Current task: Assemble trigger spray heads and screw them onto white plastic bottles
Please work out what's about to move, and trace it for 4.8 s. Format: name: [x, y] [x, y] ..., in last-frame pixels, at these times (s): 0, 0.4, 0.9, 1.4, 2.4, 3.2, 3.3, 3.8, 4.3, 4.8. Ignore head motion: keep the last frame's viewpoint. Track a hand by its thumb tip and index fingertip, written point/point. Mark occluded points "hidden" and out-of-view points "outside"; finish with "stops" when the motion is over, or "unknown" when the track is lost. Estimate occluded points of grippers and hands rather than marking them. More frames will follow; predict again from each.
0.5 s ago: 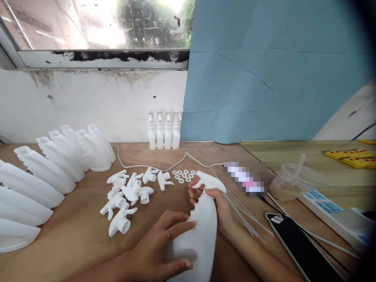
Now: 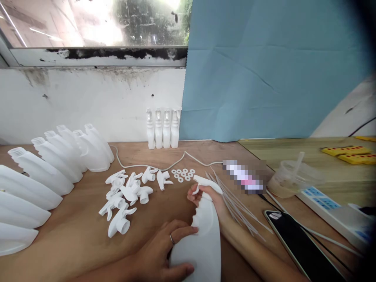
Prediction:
white bottle with spray head: [199, 234] [199, 235] [157, 167] [137, 134] [144, 132] stops
white trigger spray head: [144, 193] [144, 193] [144, 193] [144, 193] [146, 194] [177, 215] [176, 217] [171, 212] stops
small white ring gasket: hidden hidden hidden hidden hidden [183, 196] [183, 198] [170, 209] stops
left hand: [191, 274]/[197, 230] [188, 267]/[188, 219] [152, 176]/[146, 162] [142, 139]/[135, 134] [148, 202]/[152, 200] [178, 229]/[185, 220] [178, 236]/[186, 218] [172, 218]/[174, 207] [172, 222]/[174, 213] [172, 223]/[174, 214]
right hand: [199, 186]/[197, 192] [198, 186]/[193, 188] [196, 189]/[187, 179] [186, 195]/[185, 189] [183, 195]/[182, 181] [183, 198]/[183, 199] [182, 198]/[183, 201] [181, 211]/[172, 209] [178, 219]/[172, 214] [176, 218]/[172, 218]

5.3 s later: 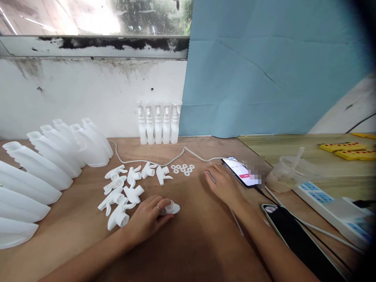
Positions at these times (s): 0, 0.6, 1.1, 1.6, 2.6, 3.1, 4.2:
white plastic bottle: [91, 149] [91, 149] [91, 149] [91, 149] [91, 149] [91, 149] [117, 172]
white trigger spray head: [171, 208] [171, 209] [172, 210] [174, 210] [171, 210] [195, 187] [234, 163]
thin translucent dip tube: hidden [226, 180] [232, 178] [189, 167] [153, 170] [172, 166] [193, 164]
left hand: [171, 214]/[170, 206] [170, 214]/[170, 205] [173, 216]/[173, 204] [174, 217]/[174, 210] [173, 208]/[169, 193] [121, 155]/[113, 145] [127, 181]/[134, 165]
right hand: [207, 173]/[204, 174] [222, 172]/[220, 172] [210, 168]/[206, 165] [176, 200]/[178, 206] [184, 214]/[170, 201] [197, 194]/[198, 181] [234, 163]/[231, 162]

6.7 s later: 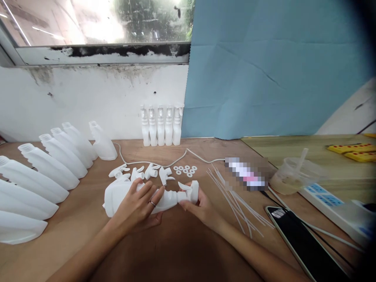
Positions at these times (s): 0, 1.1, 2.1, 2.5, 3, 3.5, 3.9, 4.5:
white plastic bottle: [140, 200] [140, 201] [160, 189] [162, 189] [167, 192] [168, 193] [169, 193] [178, 196]
white trigger spray head: [189, 193] [190, 194] [206, 180] [209, 179] [216, 179] [215, 179] [216, 178] [230, 178]
left hand: [160, 209]/[166, 188] [163, 212]/[168, 189] [151, 195]/[156, 174] [150, 197]/[157, 175] [157, 205]/[158, 175] [157, 207]/[158, 176] [158, 208]/[160, 177] [162, 211]/[165, 178]
right hand: [181, 199]/[183, 191] [183, 203]/[187, 187] [199, 183]/[202, 173] [202, 180]/[204, 173] [203, 189]/[196, 169] [202, 187]/[197, 172] [205, 184]/[200, 167] [213, 183]/[206, 166]

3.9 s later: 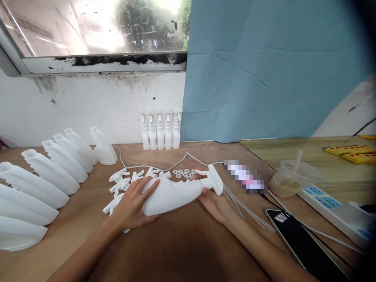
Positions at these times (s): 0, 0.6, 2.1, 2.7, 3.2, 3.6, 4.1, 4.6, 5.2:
white plastic bottle: [167, 196] [175, 198] [182, 232] [131, 136] [137, 133] stops
white trigger spray head: [212, 180] [223, 180] [218, 178] [127, 115] [135, 115] stops
white trigger spray head: [166, 178] [166, 178] [166, 178] [166, 178] [166, 178] [166, 178] [168, 179] [176, 202] [174, 201]
small white ring gasket: hidden hidden hidden hidden hidden [189, 178] [192, 189] [191, 194] [176, 197]
left hand: [158, 212]/[159, 180] [161, 215]/[164, 181] [173, 216]/[179, 204] [133, 144]/[125, 137] [142, 141]/[134, 134] [140, 146]/[133, 135] [168, 194]/[173, 184] [174, 208]/[175, 206] [173, 207]/[176, 197]
right hand: [203, 186]/[198, 171] [211, 186]/[204, 169] [211, 184]/[201, 180] [192, 195]/[188, 188] [192, 194]/[190, 182] [189, 192]/[188, 179] [193, 191]/[191, 194] [191, 194]/[191, 198] [184, 205]/[173, 196]

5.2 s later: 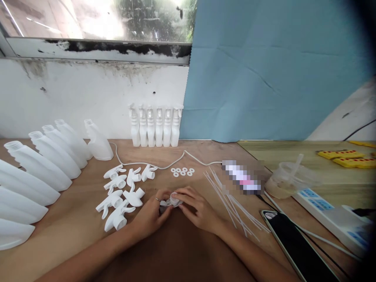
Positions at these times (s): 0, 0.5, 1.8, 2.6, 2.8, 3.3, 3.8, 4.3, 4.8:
thin translucent dip tube: hidden hidden [216, 178] [220, 182] [229, 177] [204, 183] [203, 181] [181, 180] [181, 182]
right hand: [182, 206]/[172, 196] [179, 204]/[173, 203] [220, 175]/[213, 167] [217, 170]/[212, 165] [214, 171]/[211, 165] [190, 191]/[186, 194] [187, 190]/[184, 193] [180, 196]/[182, 205] [180, 196]/[179, 196]

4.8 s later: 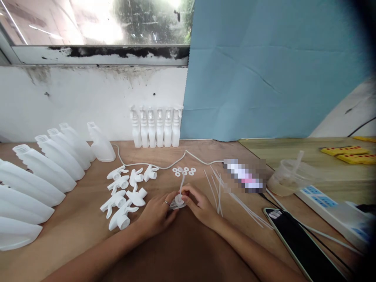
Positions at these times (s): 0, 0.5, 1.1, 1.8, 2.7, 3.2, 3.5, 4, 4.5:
white plastic bottle: [102, 144] [102, 144] [102, 144] [102, 144] [109, 140] [122, 167] [123, 173] [124, 174] [140, 183]
white trigger spray head: [178, 201] [179, 202] [177, 203] [174, 203] [175, 205] [223, 174] [225, 171] [230, 171] [213, 172]
thin translucent dip tube: [183, 182] [184, 176] [184, 176] [180, 172] [162, 168] [183, 161] [186, 172] [191, 171] [190, 176]
left hand: [176, 210]/[180, 195] [174, 210]/[177, 197] [174, 210]/[172, 203] [150, 173]/[149, 154] [118, 147]/[108, 133] [131, 175]/[131, 157] [130, 179]/[137, 163] [129, 182]/[139, 167] [140, 192]/[152, 175]
right hand: [182, 195]/[181, 195] [203, 181]/[206, 192] [188, 208]/[187, 209] [186, 207]/[184, 209] [186, 210]/[173, 202] [216, 179]/[213, 171] [226, 171]/[219, 171] [232, 171]/[226, 170] [211, 175]/[205, 172]

